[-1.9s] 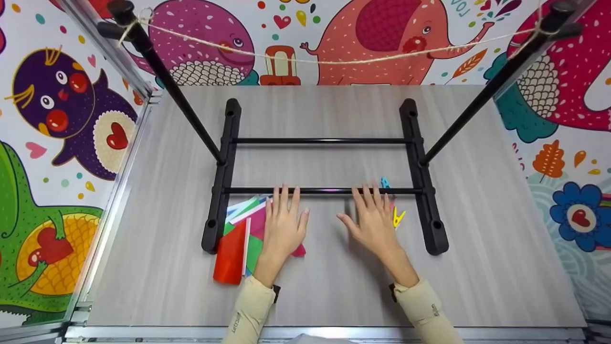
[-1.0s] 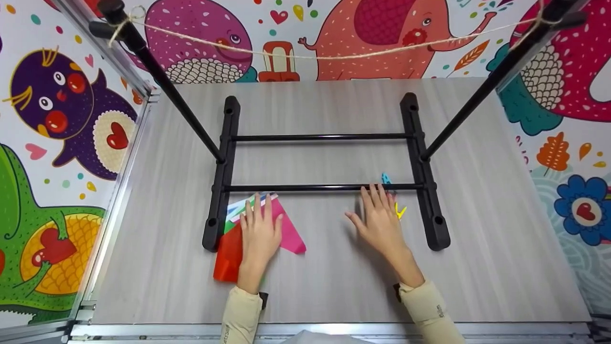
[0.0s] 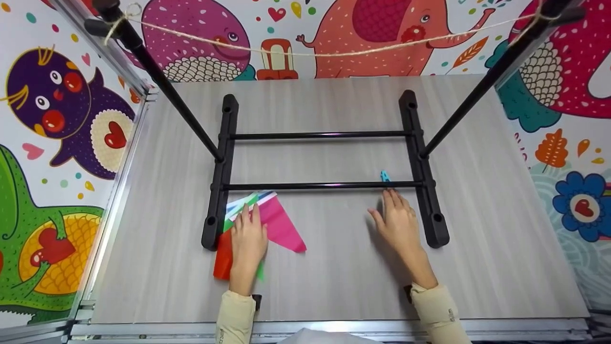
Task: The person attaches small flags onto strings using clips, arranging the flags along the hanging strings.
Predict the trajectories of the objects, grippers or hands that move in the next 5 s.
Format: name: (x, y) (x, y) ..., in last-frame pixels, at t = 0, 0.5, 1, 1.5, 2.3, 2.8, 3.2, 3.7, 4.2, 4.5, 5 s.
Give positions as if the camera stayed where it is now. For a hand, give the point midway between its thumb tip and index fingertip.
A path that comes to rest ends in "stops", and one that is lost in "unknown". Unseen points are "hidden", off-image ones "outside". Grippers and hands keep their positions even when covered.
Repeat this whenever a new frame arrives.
yellow clip: (396, 211) (396, 211) (396, 211) (396, 211) (393, 209) (395, 204) (397, 202) (399, 200) stops
right hand: (377, 205) (399, 202) (401, 205) (399, 205) (397, 213) (401, 212) (403, 209) (399, 205) (404, 198) (404, 202) (401, 204)

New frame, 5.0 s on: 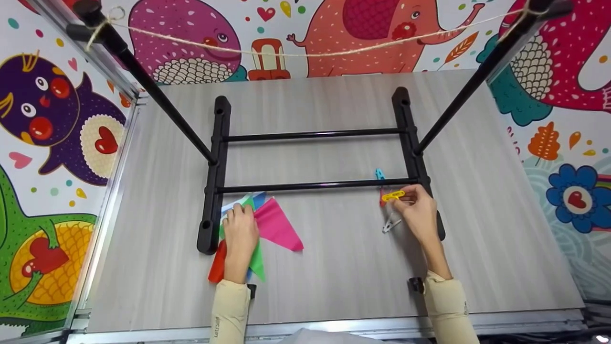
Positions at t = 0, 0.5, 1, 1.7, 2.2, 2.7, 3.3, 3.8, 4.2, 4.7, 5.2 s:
pink triangular flag: (274, 224) (272, 222) (277, 210) (281, 203) (283, 199) (285, 196) (285, 196) (288, 193) (290, 192) (294, 189) (299, 185)
yellow clip: (393, 195) (393, 196) (394, 194) (400, 189) (403, 184) (404, 184) (404, 185) (405, 184) (408, 182) (412, 179) (414, 173)
left hand: (250, 218) (251, 215) (256, 210) (259, 201) (261, 197) (259, 195) (258, 194) (261, 195) (264, 193) (267, 189) (272, 183)
right hand: (397, 201) (397, 202) (397, 200) (403, 195) (409, 191) stops

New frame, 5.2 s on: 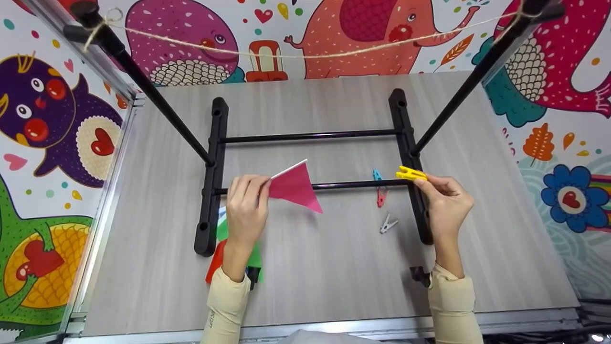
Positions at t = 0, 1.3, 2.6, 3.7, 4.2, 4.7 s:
pink triangular flag: (297, 186) (306, 175) (317, 171) (326, 160) (333, 158) (334, 156)
yellow clip: (411, 174) (423, 165) (427, 159) (435, 148) (440, 143) (445, 141)
left hand: (270, 184) (279, 172) (290, 165) (301, 150) (307, 147) (309, 145)
right hand: (421, 181) (435, 172) (440, 165) (450, 155) (457, 150) (462, 148)

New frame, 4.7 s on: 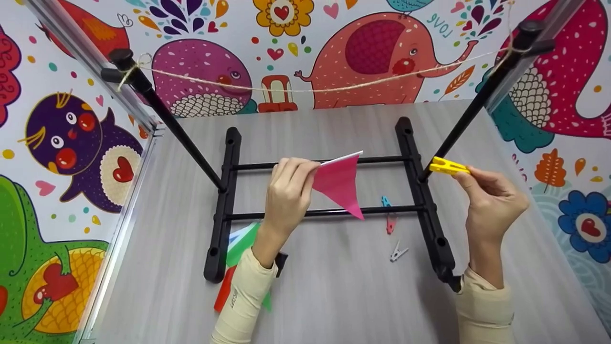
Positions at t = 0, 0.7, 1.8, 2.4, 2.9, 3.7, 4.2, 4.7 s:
pink triangular flag: (340, 182) (343, 175) (346, 163) (345, 160) (344, 159) (348, 152) (351, 152) (356, 146)
yellow clip: (449, 167) (451, 160) (453, 151) (449, 146) (446, 145) (444, 137) (446, 134) (447, 130)
left hand: (316, 171) (319, 163) (322, 152) (320, 148) (321, 146) (326, 141) (328, 137) (332, 131)
right hand: (466, 173) (470, 165) (471, 155) (466, 150) (463, 146) (460, 140) (462, 136) (463, 130)

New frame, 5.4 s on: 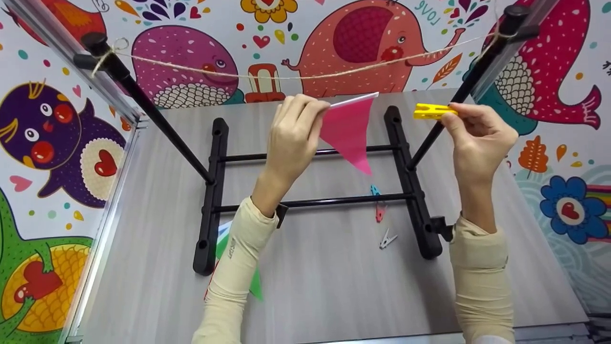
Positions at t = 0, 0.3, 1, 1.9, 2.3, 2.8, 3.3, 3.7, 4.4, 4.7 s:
pink triangular flag: (348, 128) (349, 123) (353, 121) (355, 112) (358, 109) (361, 109) (368, 107) (372, 107) (375, 101) (376, 99)
yellow clip: (434, 112) (434, 108) (433, 105) (436, 99) (436, 96) (433, 91) (433, 84) (434, 79) (436, 67) (435, 63)
left hand: (326, 111) (327, 108) (330, 104) (330, 96) (332, 95) (336, 93) (345, 90) (348, 90) (354, 82) (357, 79)
right hand: (450, 112) (450, 108) (450, 105) (452, 100) (452, 96) (450, 91) (448, 85) (451, 81) (454, 66) (453, 59)

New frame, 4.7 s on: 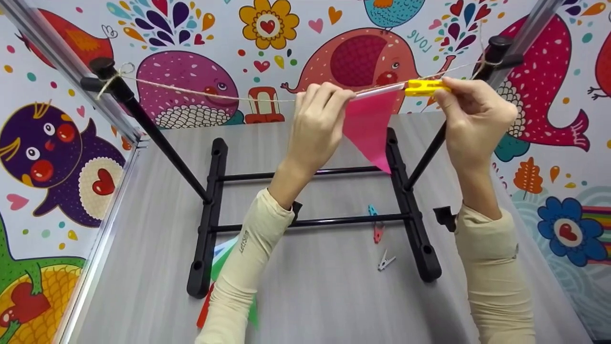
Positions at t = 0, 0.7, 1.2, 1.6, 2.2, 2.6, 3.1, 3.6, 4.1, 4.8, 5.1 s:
pink triangular flag: (370, 121) (376, 120) (380, 119) (384, 117) (395, 116) (395, 116) (394, 115) (392, 112) (396, 117) stops
yellow clip: (426, 88) (425, 81) (424, 81) (422, 79) (422, 78) (423, 81) (423, 81) (422, 81) (422, 79) stops
left hand: (352, 102) (359, 99) (366, 96) (372, 93) (389, 89) (390, 88) (391, 89) (392, 88) (390, 88) (381, 88) (379, 88)
right hand: (442, 85) (440, 81) (439, 77) (437, 74) (435, 70) (431, 71) (427, 73) (426, 72) (426, 72) (424, 65) (428, 63)

